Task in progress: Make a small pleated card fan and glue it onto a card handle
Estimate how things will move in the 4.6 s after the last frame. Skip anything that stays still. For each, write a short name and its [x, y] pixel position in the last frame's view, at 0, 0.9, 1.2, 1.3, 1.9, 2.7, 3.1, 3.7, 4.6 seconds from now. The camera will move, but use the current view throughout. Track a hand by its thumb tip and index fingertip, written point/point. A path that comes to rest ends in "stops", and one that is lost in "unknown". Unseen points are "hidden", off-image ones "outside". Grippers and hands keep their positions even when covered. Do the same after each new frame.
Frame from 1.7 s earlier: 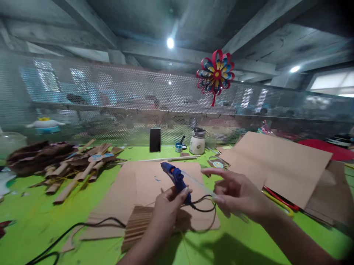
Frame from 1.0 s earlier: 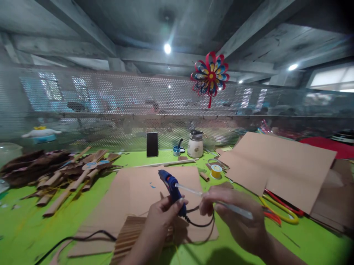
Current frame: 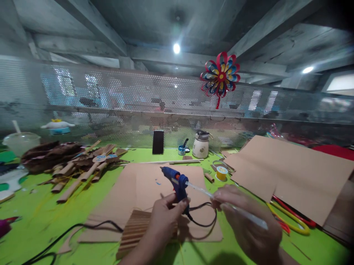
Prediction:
translucent glue stick: [226, 204] [225, 198] [228, 200] [228, 201] [231, 209] [231, 224] [229, 221] [230, 218] [230, 205]
left hand: [190, 199]/[187, 197] [190, 200]/[187, 197] [190, 200]/[188, 202] [188, 200]/[188, 202] [186, 202]/[186, 203] [188, 204]/[190, 205] [187, 203]/[189, 205] [186, 205]/[187, 207] [187, 206]/[188, 209]
right hand: [225, 205]/[217, 199] [218, 200]/[215, 196] [221, 200]/[218, 195] [221, 201]/[215, 196] [216, 206]/[210, 197] [213, 211]/[204, 202] [212, 209]/[202, 202] [211, 210]/[203, 200] [211, 202]/[205, 197]

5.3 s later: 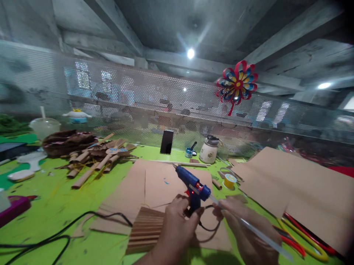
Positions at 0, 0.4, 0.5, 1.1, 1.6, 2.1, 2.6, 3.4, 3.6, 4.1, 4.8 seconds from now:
blue hot glue gun: [193, 185] [193, 185] [194, 185] [198, 187] [215, 182] [223, 180] [218, 196] [217, 220] [216, 218] [214, 222] [212, 219]
translucent glue stick: [250, 227] [249, 226] [250, 221] [254, 203] [257, 192] [262, 182] [259, 190] [257, 198] [251, 200] [256, 197] [255, 194]
pleated brown card fan: [147, 229] [147, 229] [147, 229] [147, 229] [147, 229] [175, 231] [179, 231] [181, 233] stops
left hand: [198, 209]/[199, 210] [198, 209]/[199, 210] [198, 209]/[199, 212] [201, 214]/[203, 218] [213, 233]/[218, 233] [172, 263]/[176, 220] [173, 238]/[174, 233] [178, 230]/[173, 239] [177, 230]/[173, 239] [178, 231]/[175, 238] [179, 229]/[177, 235]

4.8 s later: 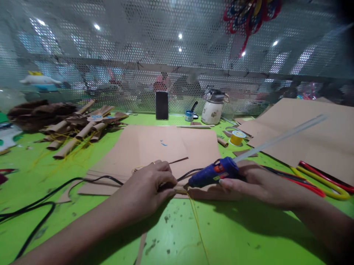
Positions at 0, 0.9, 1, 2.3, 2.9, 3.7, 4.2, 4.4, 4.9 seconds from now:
translucent glue stick: [280, 138] [287, 143] [287, 142] [282, 142] [281, 145] [292, 141] [287, 146] [288, 143] [299, 137]
right hand: [219, 183]/[223, 195] [218, 187]/[216, 192] [218, 189]/[211, 192] [216, 184]/[207, 186] [215, 186]/[211, 190] [219, 185]/[229, 195] [217, 187]/[226, 194] [217, 187]/[231, 196] [222, 177]/[228, 189]

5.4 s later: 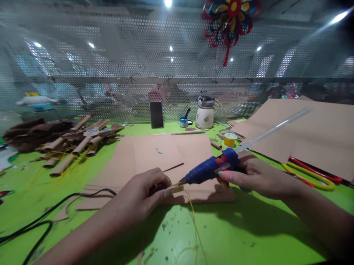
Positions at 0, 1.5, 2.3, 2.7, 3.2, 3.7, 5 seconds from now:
blue hot glue gun: [213, 167] [205, 176] stops
translucent glue stick: [273, 131] [245, 141] [249, 139] [253, 141] [258, 143] [263, 147] [265, 144]
left hand: [171, 189]/[169, 195] [170, 198]/[166, 205] [169, 195]/[169, 201] [168, 197]/[169, 202] [165, 197]/[165, 204] stops
right hand: [218, 174]/[228, 188] [206, 184]/[216, 190] [204, 180]/[211, 189] [207, 183]/[202, 187] [206, 186]/[204, 189] [207, 190]/[209, 197] [210, 188]/[208, 192]

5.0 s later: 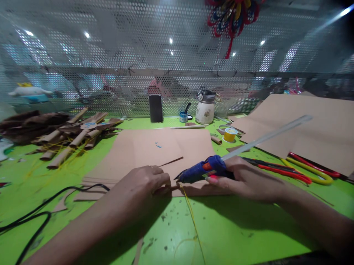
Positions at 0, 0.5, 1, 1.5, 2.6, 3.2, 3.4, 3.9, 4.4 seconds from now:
blue hot glue gun: [205, 169] [206, 167] [206, 168] [203, 170] [204, 171] [213, 159] [210, 167] stops
translucent glue stick: [267, 138] [271, 136] [271, 135] [263, 140] [263, 138] [274, 123] [261, 128] [258, 132] [260, 132]
left hand: [165, 189]/[163, 198] [167, 188]/[164, 197] [169, 187]/[163, 198] [168, 186]/[163, 197] [164, 190]/[162, 197] [167, 187]/[165, 194] [169, 189]/[167, 194] [171, 186]/[173, 190] [170, 189]/[167, 195]
right hand: [209, 181]/[207, 185] [208, 178]/[210, 184] [209, 181]/[207, 186] [205, 181]/[203, 185] [207, 184]/[206, 189] [217, 167]/[225, 181] [213, 175]/[222, 185] [210, 177]/[215, 185] [209, 179]/[203, 182]

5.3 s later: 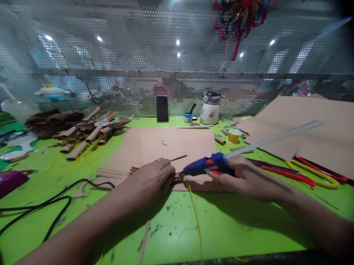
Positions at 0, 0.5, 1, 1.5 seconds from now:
translucent glue stick: [274, 139] [278, 135] [273, 145] [269, 145]

